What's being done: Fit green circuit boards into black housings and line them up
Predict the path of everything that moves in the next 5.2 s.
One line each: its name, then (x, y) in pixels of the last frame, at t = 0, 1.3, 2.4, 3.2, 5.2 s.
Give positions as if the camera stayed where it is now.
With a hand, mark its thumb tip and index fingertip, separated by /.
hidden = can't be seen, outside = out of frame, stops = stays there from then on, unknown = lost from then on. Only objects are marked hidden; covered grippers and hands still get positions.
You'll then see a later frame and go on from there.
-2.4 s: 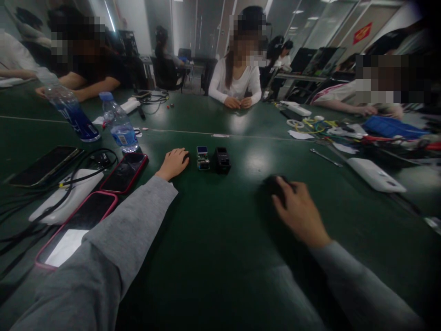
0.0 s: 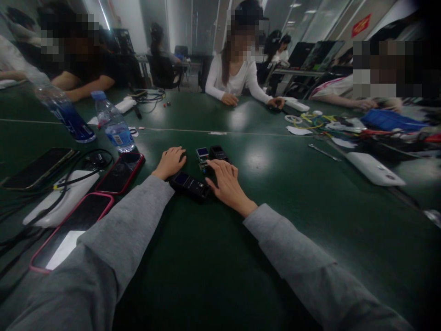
right hand: (208, 178)/(205, 163) (220, 171)/(224, 158) (221, 172)/(225, 159) (221, 170)/(225, 159) (316, 199)/(326, 174)

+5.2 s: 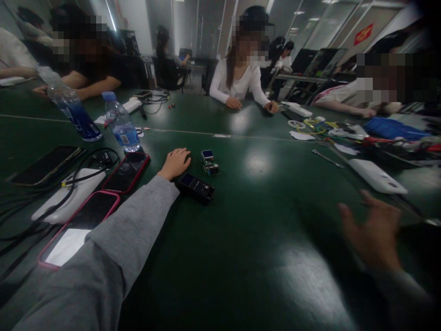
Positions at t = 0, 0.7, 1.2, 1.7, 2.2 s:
green circuit board with screen: (210, 162) (213, 162) (214, 162) (216, 161) (220, 157)
right hand: (321, 205)/(331, 180) (215, 169)/(215, 162) (211, 169)/(218, 163) (222, 162)/(222, 164) (217, 158)/(226, 150)

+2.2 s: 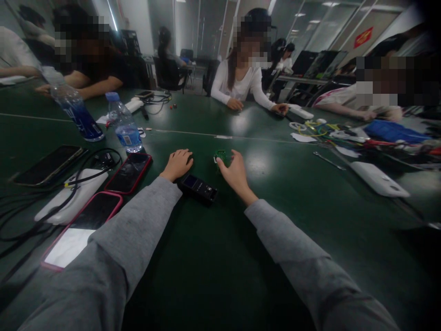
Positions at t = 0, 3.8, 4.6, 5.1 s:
black housing: hidden (360, 216) (238, 171) (236, 173)
green circuit board with screen: (223, 159) (375, 210) (239, 165) (238, 167)
right hand: (219, 160)/(229, 152) (364, 209)/(378, 206) (242, 166)/(244, 162) (245, 167)/(255, 160)

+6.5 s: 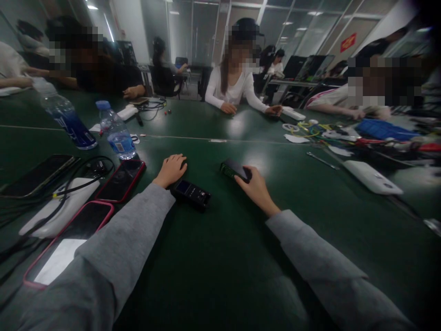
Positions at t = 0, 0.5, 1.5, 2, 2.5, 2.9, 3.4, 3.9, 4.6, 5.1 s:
black housing: (236, 170) (230, 171) (233, 170) (227, 168) (226, 168) (222, 170) stops
black housing: (192, 194) (192, 194) (210, 171) stops
left hand: (186, 165)/(186, 159) (186, 165)/(187, 159) (187, 163)/(190, 155) (208, 173)/(207, 157) (210, 187)/(209, 160) (210, 186)/(209, 158) (208, 188)/(207, 157) stops
right hand: (236, 176)/(243, 167) (226, 182)/(230, 168) (205, 183)/(210, 164) (224, 173)/(220, 163) (228, 172)/(227, 163) (219, 182)/(222, 162) (219, 182)/(222, 161) stops

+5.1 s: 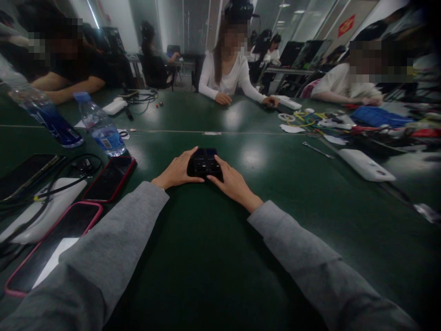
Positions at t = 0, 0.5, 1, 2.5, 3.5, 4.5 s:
black housing: (213, 163) (212, 163) (212, 162) (211, 159) (211, 159) (263, 163)
right hand: (209, 176)/(215, 156) (210, 175)/(214, 154) (210, 175)/(213, 154) (210, 175)/(206, 158) (207, 179)/(203, 158) (260, 174)/(259, 162)

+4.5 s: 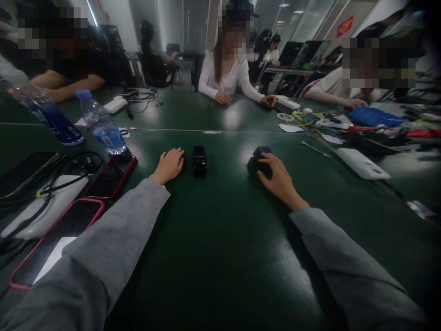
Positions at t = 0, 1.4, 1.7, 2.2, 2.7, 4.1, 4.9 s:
black housing: (263, 161) (259, 160) (251, 152) (237, 157) stops
black housing: (200, 160) (200, 160) (200, 160) (200, 160) (198, 159) (214, 158) (214, 158)
right hand: (259, 171)/(258, 160) (257, 167)/(262, 153) (249, 162)/(256, 146) (235, 165)/(243, 153) (191, 171)/(202, 148) (266, 154)/(267, 140) (255, 170)/(261, 153)

